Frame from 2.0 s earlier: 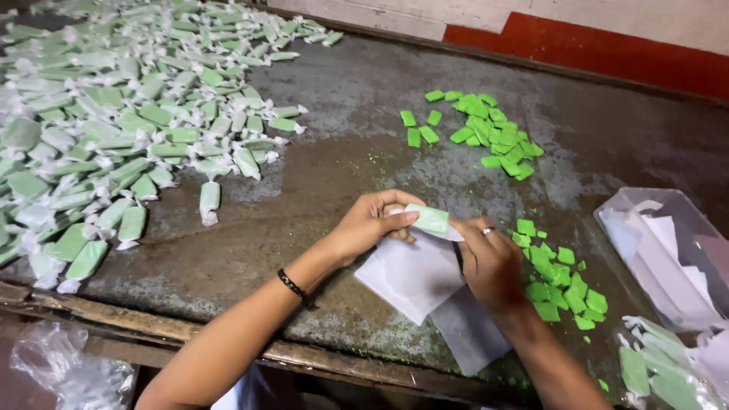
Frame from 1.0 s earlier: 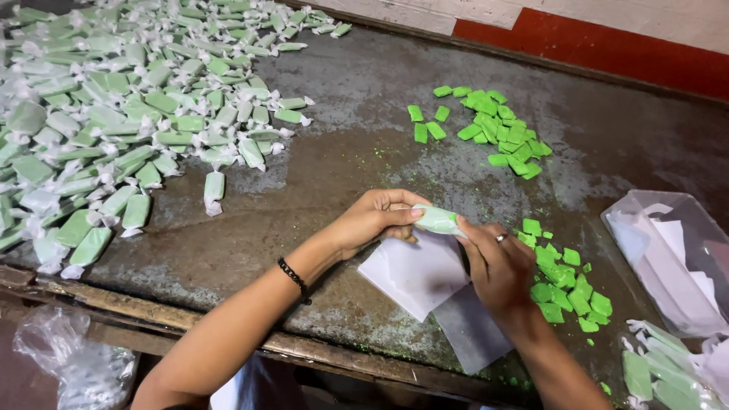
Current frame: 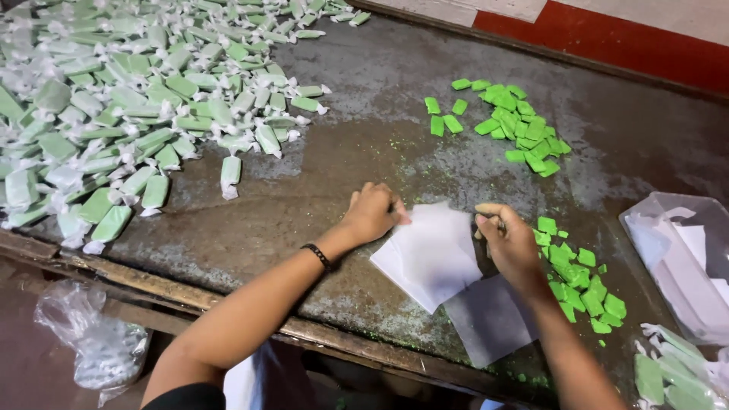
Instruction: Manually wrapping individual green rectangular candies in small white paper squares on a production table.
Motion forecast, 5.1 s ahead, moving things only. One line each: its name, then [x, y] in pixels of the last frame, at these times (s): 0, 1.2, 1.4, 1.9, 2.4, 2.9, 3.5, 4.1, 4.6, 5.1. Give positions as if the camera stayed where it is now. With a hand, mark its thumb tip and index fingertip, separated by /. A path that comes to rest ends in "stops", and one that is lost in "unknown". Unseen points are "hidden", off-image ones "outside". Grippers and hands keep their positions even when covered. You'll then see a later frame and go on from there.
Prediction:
white paper square: [439, 241] [449, 200] [449, 204] [453, 199] [447, 200] [449, 199] [432, 155] [444, 175] [475, 167] [507, 159]
left hand: [404, 219]/[401, 217] [448, 216]/[439, 189] [448, 219]/[441, 197] [430, 203]/[425, 167] [425, 202]/[422, 166] [422, 195]/[420, 161] [475, 157]/[473, 151] [472, 165]/[470, 148] [464, 177]/[461, 166] [459, 184]/[453, 173]
right hand: [481, 218]/[478, 211] [457, 220]/[458, 216] [456, 225]/[456, 220] [465, 221]/[466, 216] [462, 221]/[464, 220] [465, 219]/[465, 218] [475, 213]/[484, 198] [434, 228]/[461, 214] [435, 262]/[459, 233] [472, 218]/[502, 200]

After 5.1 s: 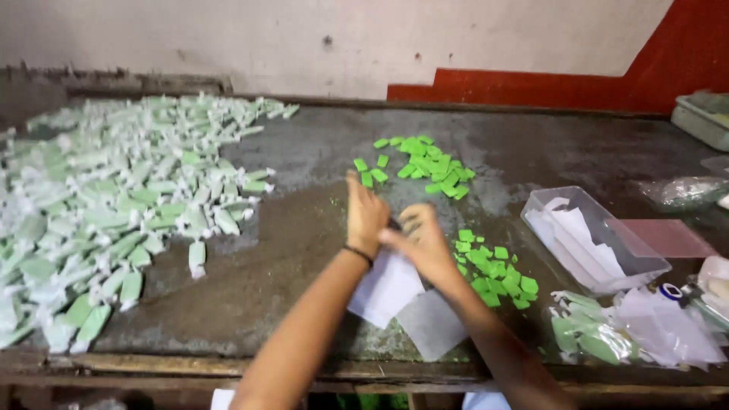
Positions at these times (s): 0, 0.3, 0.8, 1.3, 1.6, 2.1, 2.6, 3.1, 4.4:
green rectangular candy: [367, 179] [368, 179] [369, 180] [403, 217] [389, 231] [375, 245] [378, 257] stops
white paper square: [407, 195] [419, 189] [457, 204] [426, 219] [388, 230] [366, 231] [375, 244] stops
left hand: [382, 220]/[377, 213] [406, 188]/[402, 186] [382, 177]/[363, 169] [391, 216]/[393, 186] [364, 217]/[336, 190] [366, 237]/[358, 227] [371, 244]/[366, 239] [369, 246]/[364, 238] [360, 247]/[355, 218]
right hand: [383, 240]/[406, 223] [421, 210]/[412, 218] [482, 215]/[481, 210] [435, 207]/[434, 214] [394, 222]/[396, 229] [379, 238]/[384, 245] [384, 258]/[385, 256] stops

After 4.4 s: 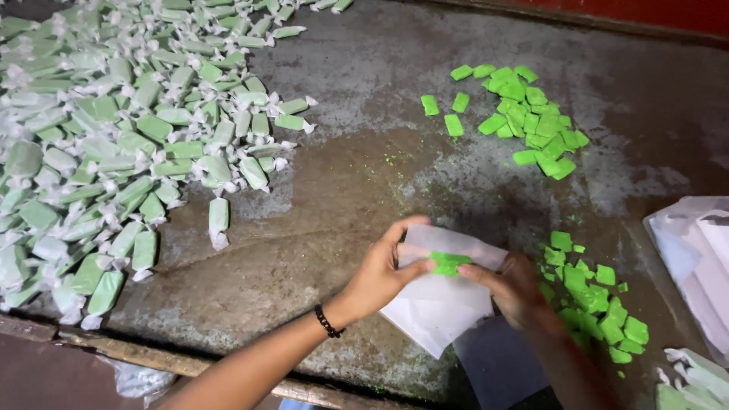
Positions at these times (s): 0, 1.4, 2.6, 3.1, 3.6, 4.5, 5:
green rectangular candy: [449, 264] [436, 276] [445, 267] [450, 265] [343, 64] stops
white paper square: [451, 253] [439, 268] [445, 267] [450, 265] [343, 64] stops
white paper square: [440, 307] [440, 307] [440, 307] [440, 307] [447, 293] [514, 204] [490, 223]
left hand: [428, 262]/[425, 215] [443, 275]/[440, 263] [435, 266]/[432, 277] [441, 274]/[427, 281] [423, 254]/[413, 234] [468, 188]/[458, 187] [439, 120]/[431, 95]
right hand: [452, 266]/[454, 263] [448, 276]/[445, 247] [478, 256]/[485, 263] [476, 258]/[496, 260] [463, 267]/[475, 237] [524, 229]/[528, 225] [529, 237]/[526, 228]

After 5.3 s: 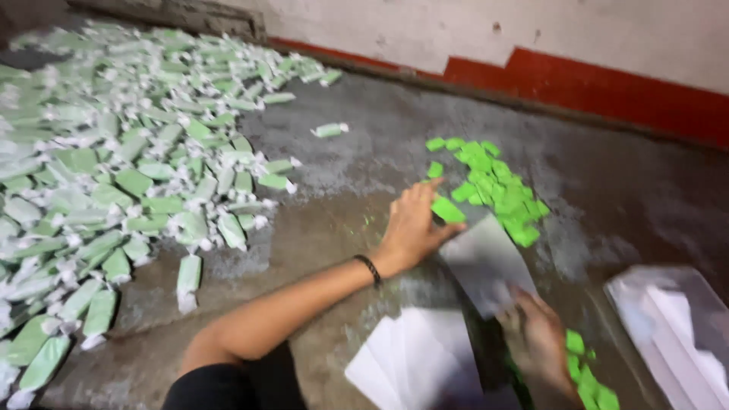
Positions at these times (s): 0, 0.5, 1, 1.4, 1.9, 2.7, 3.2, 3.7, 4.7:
green rectangular candy: [448, 211] [469, 333] [438, 346] [435, 341] [435, 343] [414, 341] [427, 365] [422, 345] [375, 291]
white paper square: [487, 264] [455, 308] [434, 326] [432, 331] [436, 335] [422, 321] [427, 353] [424, 338] [379, 278]
left hand: [464, 228]/[439, 181] [445, 316]/[402, 230] [425, 339]/[418, 298] [420, 331]/[414, 300] [410, 324]/[412, 296] [410, 319]/[389, 324] [418, 342]/[421, 333] [415, 345]/[410, 335] [354, 308]/[356, 288]
right hand: [508, 291]/[507, 283] [461, 309]/[462, 302] [428, 335]/[442, 332] [428, 334]/[432, 338] [435, 329]/[431, 319] [452, 322]/[452, 295] [448, 328]/[440, 328] [446, 325]/[448, 318] [467, 304]/[458, 304]

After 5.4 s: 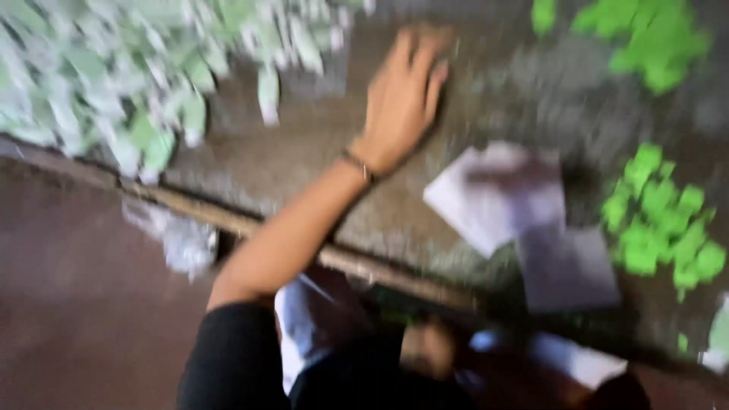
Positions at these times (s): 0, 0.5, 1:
left hand: [443, 68]/[446, 41] [440, 71]/[442, 60] [507, 190]/[500, 152]

